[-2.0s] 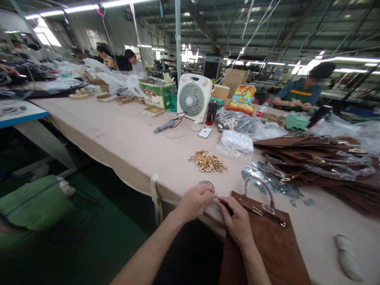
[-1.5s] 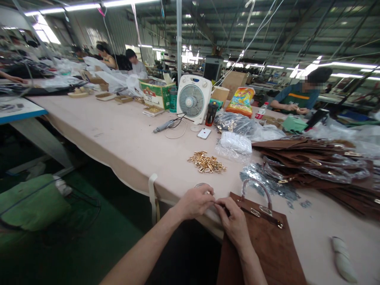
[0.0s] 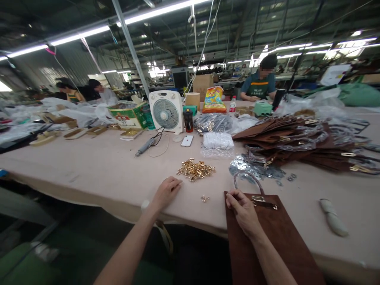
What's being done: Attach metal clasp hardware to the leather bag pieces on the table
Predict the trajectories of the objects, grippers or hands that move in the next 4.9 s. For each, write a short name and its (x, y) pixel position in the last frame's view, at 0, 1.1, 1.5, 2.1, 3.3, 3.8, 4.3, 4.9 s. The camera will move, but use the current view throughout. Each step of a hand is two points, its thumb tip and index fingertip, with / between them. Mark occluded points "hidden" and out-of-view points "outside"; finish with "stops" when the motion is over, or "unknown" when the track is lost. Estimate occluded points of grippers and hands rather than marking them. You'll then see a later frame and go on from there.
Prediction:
gold metal clasp: (204, 198) (230, 194) (228, 195) (228, 194) (227, 193) (228, 196) (233, 197) (232, 197)
left hand: (179, 185)/(183, 180) (232, 199)/(232, 192) (232, 199)/(230, 193) (232, 199)/(230, 193) (231, 199)/(228, 190) (233, 200)/(230, 192) (234, 201)/(232, 195) (230, 202)/(233, 197)
right hand: (229, 195)/(228, 197) (238, 194)/(235, 189) (236, 194)/(234, 194) (235, 195)/(233, 195) (237, 195)/(234, 188) (233, 200)/(229, 194) (239, 197)/(234, 193) (235, 196)/(231, 196)

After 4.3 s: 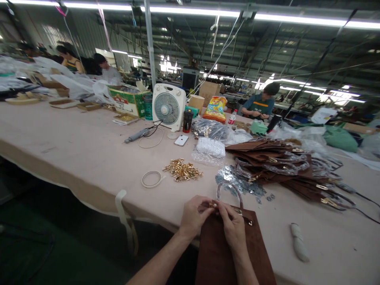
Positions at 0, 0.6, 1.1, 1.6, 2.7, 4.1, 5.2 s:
brown leather bag panel with handle: (235, 253) (235, 253) (235, 253) (235, 253) (235, 253) (235, 253) (227, 266)
gold metal clasp: (214, 205) (213, 204) (217, 207) (219, 207) (216, 210) (222, 214) (245, 222)
left hand: (214, 209)/(213, 203) (210, 209)/(214, 205) (216, 211)/(218, 202) (218, 215)/(220, 206) (217, 213)/(219, 208) (217, 215)/(222, 211) (224, 209)/(220, 203)
right hand: (219, 206)/(215, 201) (217, 204)/(213, 204) (224, 208)/(219, 200) (222, 211)/(219, 206) (221, 214)/(220, 213) (229, 209)/(218, 209) (245, 223)/(245, 217)

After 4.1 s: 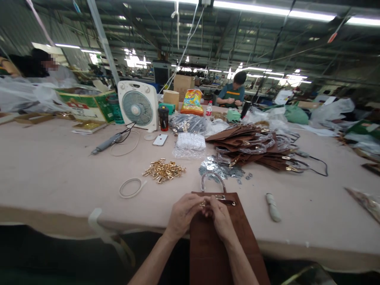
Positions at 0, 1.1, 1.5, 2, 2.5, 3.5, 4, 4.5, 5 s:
brown leather bag panel with handle: (221, 244) (215, 251) (219, 246) (226, 245) (226, 247) (228, 245) (229, 246) (230, 245) (231, 247)
gold metal clasp: (204, 204) (227, 206) (217, 203) (227, 201) (230, 200) (230, 201) (229, 200) (227, 201) (225, 202)
left hand: (200, 207)/(204, 201) (207, 199)/(204, 194) (203, 191)/(203, 187) (209, 199)/(210, 197) (219, 209)/(212, 189) (213, 195)/(211, 195) stops
right hand: (210, 198)/(201, 201) (227, 206)/(227, 201) (219, 205)/(217, 200) (230, 203)/(228, 197) (232, 202)/(230, 195) (234, 206)/(230, 199) (233, 206)/(228, 198) (232, 204)/(224, 199) (229, 205)/(221, 199)

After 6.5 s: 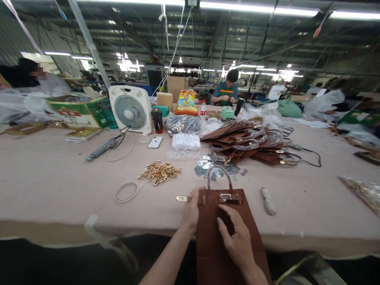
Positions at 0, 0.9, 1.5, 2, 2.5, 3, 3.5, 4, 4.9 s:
brown leather bag panel with handle: (227, 244) (247, 250) outside (240, 263) (212, 239) (209, 239) (205, 239) (206, 239) (210, 227)
left hand: (197, 189)/(203, 188) (209, 209)/(211, 191) (262, 253)/(245, 207) (200, 206)/(215, 216) (190, 200)/(186, 188) (190, 193)/(188, 190) (186, 194)/(190, 191) (210, 206)/(207, 192) (209, 200)/(209, 190)
right hand: (221, 219)/(221, 207) (211, 246)/(219, 210) (306, 276)/(314, 241) (273, 229)/(271, 231) (235, 203)/(232, 206) (231, 201)/(230, 200) (229, 198)/(232, 200) (228, 198)/(238, 192) (238, 176)/(237, 175)

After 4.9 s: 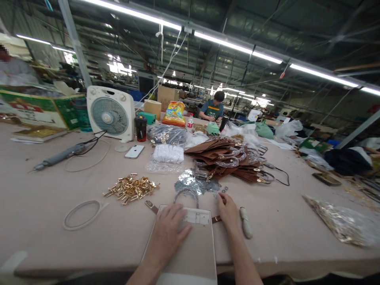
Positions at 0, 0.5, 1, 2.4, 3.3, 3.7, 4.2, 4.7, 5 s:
brown leather bag panel with handle: (184, 261) (180, 265) (183, 273) (180, 276) (180, 276) (180, 276) (179, 266) (179, 279) (181, 278)
silver metal backing plate: hidden hidden (217, 194) (209, 221) (204, 222) (205, 223) (204, 224) stops
silver metal backing plate: hidden hidden hidden hidden hidden hidden hidden (213, 196) (203, 203)
left hand: (186, 225)/(187, 213) (187, 226)/(187, 213) (188, 227)/(188, 214) (210, 228)/(205, 225) (212, 234)/(205, 220) (211, 235)/(205, 220) (209, 238)/(205, 220) (190, 229)/(187, 214) (191, 230)/(187, 214)
right hand: (219, 195)/(218, 194) (218, 193)/(217, 192) (216, 193)/(215, 192) (213, 219)/(213, 215) (206, 222)/(205, 221) (211, 215)/(212, 208) (215, 196)/(215, 196) (214, 198)/(215, 197) (206, 204)/(206, 201)

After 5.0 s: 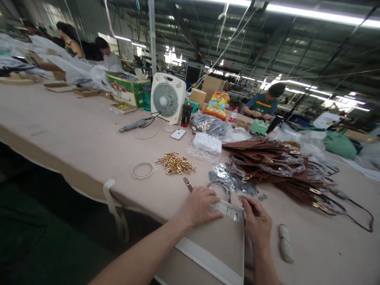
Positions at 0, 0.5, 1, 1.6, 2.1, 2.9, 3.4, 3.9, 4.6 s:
brown leather bag panel with handle: (209, 250) (207, 250) (206, 250) (205, 249) (204, 249) (211, 241) (214, 238) (212, 240) (213, 243)
silver metal backing plate: (240, 198) (216, 203) (213, 203) (216, 203) stops
left hand: (223, 216)/(221, 201) (222, 211)/(221, 201) (215, 207)/(221, 200) (213, 203)/(215, 203) (212, 204)/(217, 200) (212, 198)/(218, 200) (211, 198)/(217, 200) stops
right hand: (245, 200)/(243, 198) (219, 202)/(218, 207) (218, 204)/(217, 205) (220, 206)/(216, 204) (221, 207)/(218, 201) (265, 199)/(260, 195) (255, 191)/(253, 186) (255, 192)/(254, 189) (255, 193)/(253, 194)

